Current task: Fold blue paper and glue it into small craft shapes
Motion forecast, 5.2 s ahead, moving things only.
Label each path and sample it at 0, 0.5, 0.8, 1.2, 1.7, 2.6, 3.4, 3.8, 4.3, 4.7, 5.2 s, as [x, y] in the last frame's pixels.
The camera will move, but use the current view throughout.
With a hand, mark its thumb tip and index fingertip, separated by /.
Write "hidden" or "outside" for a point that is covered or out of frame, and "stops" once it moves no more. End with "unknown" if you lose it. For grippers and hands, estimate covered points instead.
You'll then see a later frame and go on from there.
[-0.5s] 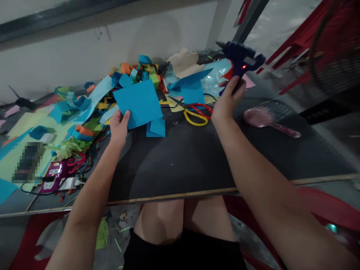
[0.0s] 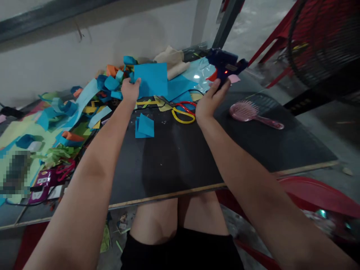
dark blue hot glue gun: [223, 64] [180, 99] [161, 114] [159, 118] [157, 119] [158, 117] [156, 119] stops
large blue paper square: [129, 102] [138, 96] stops

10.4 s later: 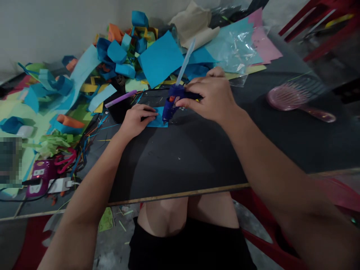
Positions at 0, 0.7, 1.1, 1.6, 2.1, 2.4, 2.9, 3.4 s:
dark blue hot glue gun: [173, 99] [174, 97] [205, 62] [207, 80] [206, 89] [210, 89] stops
left hand: [154, 117]/[158, 116] [154, 117]/[158, 116] [153, 117]/[154, 102] [154, 121]/[155, 105] [154, 120]/[156, 111] [155, 119]/[155, 111] [153, 118]/[148, 115] [145, 109]/[146, 100]
right hand: [174, 105]/[175, 94] [176, 101]/[180, 93] [230, 47]/[224, 77] [224, 67]/[217, 82] [210, 78]/[213, 87] [216, 70]/[215, 80] [213, 69]/[206, 69] [163, 114]/[166, 113]

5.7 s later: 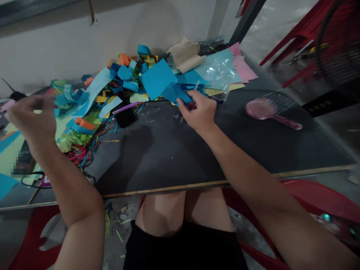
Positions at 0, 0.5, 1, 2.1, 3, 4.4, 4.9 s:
small folded blue paper: [175, 94] [176, 95] [176, 94] [166, 103] [170, 108] [165, 110] [167, 107]
light green paper leaf bunch: [73, 141] [61, 113] [45, 79] [145, 103] [153, 113] [152, 122] [148, 121]
pink-handled scissors: [78, 156] [85, 139] [93, 122] [104, 128] stops
right hand: [178, 100]/[181, 97] [177, 102]/[180, 99] [177, 101]/[180, 99] [164, 110]/[163, 102] [162, 108]/[161, 108] [162, 114]/[162, 116] [164, 110]/[163, 107]

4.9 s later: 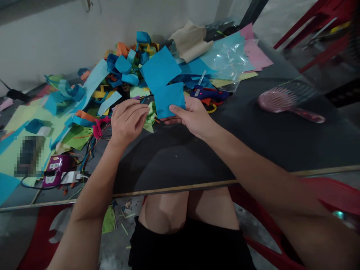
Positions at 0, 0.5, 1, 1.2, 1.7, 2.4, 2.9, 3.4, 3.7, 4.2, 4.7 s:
small folded blue paper: [170, 101] [166, 106] [169, 101] [171, 100] [171, 101] [175, 100] [168, 117] [165, 128] [165, 128] [169, 129] [171, 133]
light green paper leaf bunch: [148, 118] [152, 126] [153, 128] [154, 127] [154, 126] [155, 127] [153, 129] [153, 121] [153, 121] [154, 125] [156, 128]
left hand: [146, 115]/[149, 109] [152, 121]/[156, 114] [153, 119]/[154, 111] [159, 119]/[152, 111] [161, 117]/[151, 112] [157, 115]/[154, 103] [154, 117]/[153, 118] [157, 116]/[157, 112] [158, 117]/[155, 112] [159, 117]/[158, 114] [159, 119]/[158, 120]
right hand: [166, 105]/[165, 101] [163, 108]/[161, 111] [163, 114]/[162, 110] [162, 114]/[163, 109] [162, 117]/[165, 106] [161, 115]/[163, 110] [164, 115]/[164, 101] [162, 116]/[162, 121] [161, 118]/[162, 120] [161, 116]/[162, 119] [158, 121]/[162, 125]

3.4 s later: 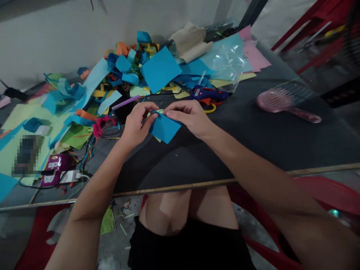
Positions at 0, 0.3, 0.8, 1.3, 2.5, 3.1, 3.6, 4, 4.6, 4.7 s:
small folded blue paper: [165, 127] [165, 127] [169, 128] [171, 132] [173, 133] [173, 133] [172, 132] [169, 129] [172, 133] [171, 133]
light green paper leaf bunch: [154, 120] [154, 119] [155, 124] [156, 127] [158, 128] [158, 127] [158, 125] [156, 118] [161, 120] [161, 119]
left hand: [157, 114]/[157, 111] [159, 116]/[156, 111] [159, 116]/[158, 113] [159, 118]/[158, 119] [158, 121]/[159, 118] [158, 120]/[157, 118] [160, 120]/[156, 119] [159, 120]/[156, 113] [158, 123]/[162, 118] [159, 123]/[163, 117]
right hand: [163, 115]/[163, 119] [162, 117]/[163, 119] [162, 114]/[163, 118] [159, 120]/[163, 124] [159, 119]/[161, 122] [160, 120]/[162, 121] [160, 119]/[163, 122] [161, 116]/[164, 121] [158, 120]/[163, 123] [158, 121]/[162, 124]

